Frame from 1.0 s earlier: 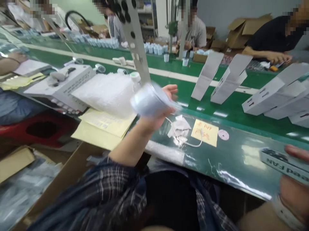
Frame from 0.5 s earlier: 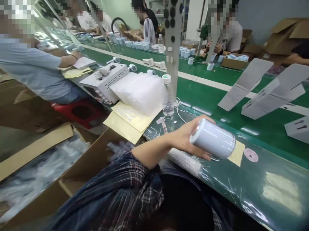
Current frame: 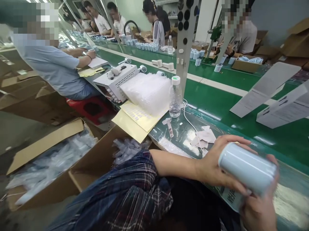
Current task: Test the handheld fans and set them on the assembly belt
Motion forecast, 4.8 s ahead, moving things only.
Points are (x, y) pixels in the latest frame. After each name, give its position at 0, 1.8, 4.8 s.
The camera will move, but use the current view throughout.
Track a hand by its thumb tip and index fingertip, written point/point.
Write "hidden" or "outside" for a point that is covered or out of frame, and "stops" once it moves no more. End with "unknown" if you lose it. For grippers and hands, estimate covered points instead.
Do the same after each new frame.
light blue handheld fan: (246, 169) hidden (251, 155)
light blue handheld fan: (233, 196) (244, 159) hidden
bubble wrap pouch: hidden (213, 132) outside
left hand: (250, 212)/(248, 150) (216, 150)/(222, 147) (153, 84)/(147, 78)
right hand: (238, 176)/(269, 157) (239, 178)/(245, 169) outside

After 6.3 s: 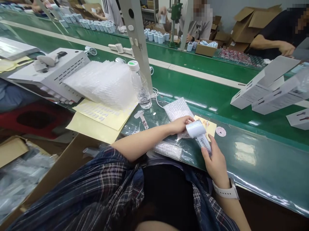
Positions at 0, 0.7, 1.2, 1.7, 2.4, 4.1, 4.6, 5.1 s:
light blue handheld fan: (199, 135) (199, 138) (219, 137) (212, 131) outside hidden hidden hidden
bubble wrap pouch: (178, 113) (170, 112) (194, 135) (202, 129) outside hidden hidden hidden
left hand: (190, 125)/(195, 124) (191, 122)/(202, 112) (213, 123)/(226, 110) (240, 162)/(247, 149) (195, 148)/(202, 146) (199, 149)/(202, 147) (196, 146)/(199, 146) (196, 151)/(200, 147)
right hand: (202, 146)/(206, 136) (202, 144)/(203, 135) (210, 150)/(202, 138) unknown

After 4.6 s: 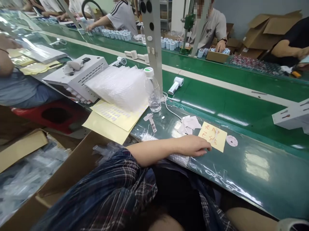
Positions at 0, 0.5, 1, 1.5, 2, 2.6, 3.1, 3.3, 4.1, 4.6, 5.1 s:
light blue handheld fan: (176, 85) (176, 85) (186, 87) (189, 102) (178, 101) (184, 103) (199, 110) (201, 112) (202, 113) (209, 113) (240, 108)
white charging cable: (175, 114) (175, 114) (188, 130) (182, 141) (174, 123) (176, 120) stops
left hand: (205, 153)/(208, 153) (205, 158)/(210, 154) (187, 93)/(184, 86) (202, 125)/(197, 111) (206, 127)/(193, 114) (204, 126)/(198, 117) (209, 145)/(207, 133) (208, 144)/(207, 132) (209, 144)/(207, 133) (211, 146)/(210, 125) (206, 145)/(219, 128)

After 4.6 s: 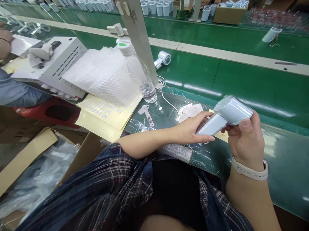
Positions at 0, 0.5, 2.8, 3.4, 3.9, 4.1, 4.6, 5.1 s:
light blue handheld fan: (223, 117) (256, 132) hidden hidden outside (267, 139) (252, 142) (209, 124)
bubble wrap pouch: hidden hidden hidden (104, 75) (108, 64) (153, 61) (192, 101) (179, 104)
left hand: (219, 144)/(217, 116) (212, 143)/(230, 120) (211, 145)/(207, 144) (114, 79)/(105, 82) (125, 57)/(108, 56) (186, 93)/(186, 90) (201, 119)/(202, 122) (197, 105)/(202, 105)
right hand: (245, 118)/(239, 109) (296, 144)/(297, 110) unknown

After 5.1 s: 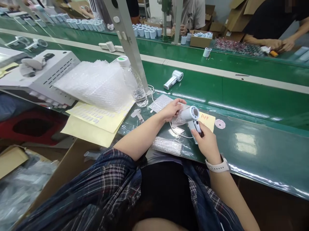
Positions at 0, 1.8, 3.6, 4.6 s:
light blue handheld fan: (174, 79) (174, 79) (187, 65) (158, 91)
light blue handheld fan: hidden hidden (192, 56) (181, 90)
white charging cable: (172, 128) (172, 128) (173, 124) (158, 128)
left hand: (181, 106)/(186, 106) (101, 77)/(100, 75) (194, 63)/(192, 70) (157, 84)/(177, 103)
right hand: (191, 127)/(192, 122) (279, 114)/(275, 119) (193, 117)/(194, 118) (177, 125)/(176, 132)

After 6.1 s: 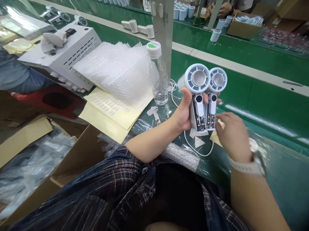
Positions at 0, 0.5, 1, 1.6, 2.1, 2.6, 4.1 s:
light blue handheld fan: (197, 95) (222, 124) (223, 129) (223, 141) (226, 134) (239, 141) (231, 125)
light blue handheld fan: (214, 94) (237, 136) (238, 142) (232, 156) (235, 146) hidden (263, 148)
small white wiping cloth: hidden (255, 127) (263, 134) (243, 134) (270, 106) hidden (205, 119)
left hand: (186, 76)/(212, 94) (209, 111)/(221, 140) (210, 115)/(219, 146) (228, 130)/(220, 153) (217, 118)/(217, 146) (229, 153)/(229, 135) (238, 148)/(227, 128)
right hand: (213, 122)/(209, 120) (254, 125)/(269, 109) (278, 120)/(246, 116) (228, 137)/(216, 121) (268, 93)/(239, 102) unknown

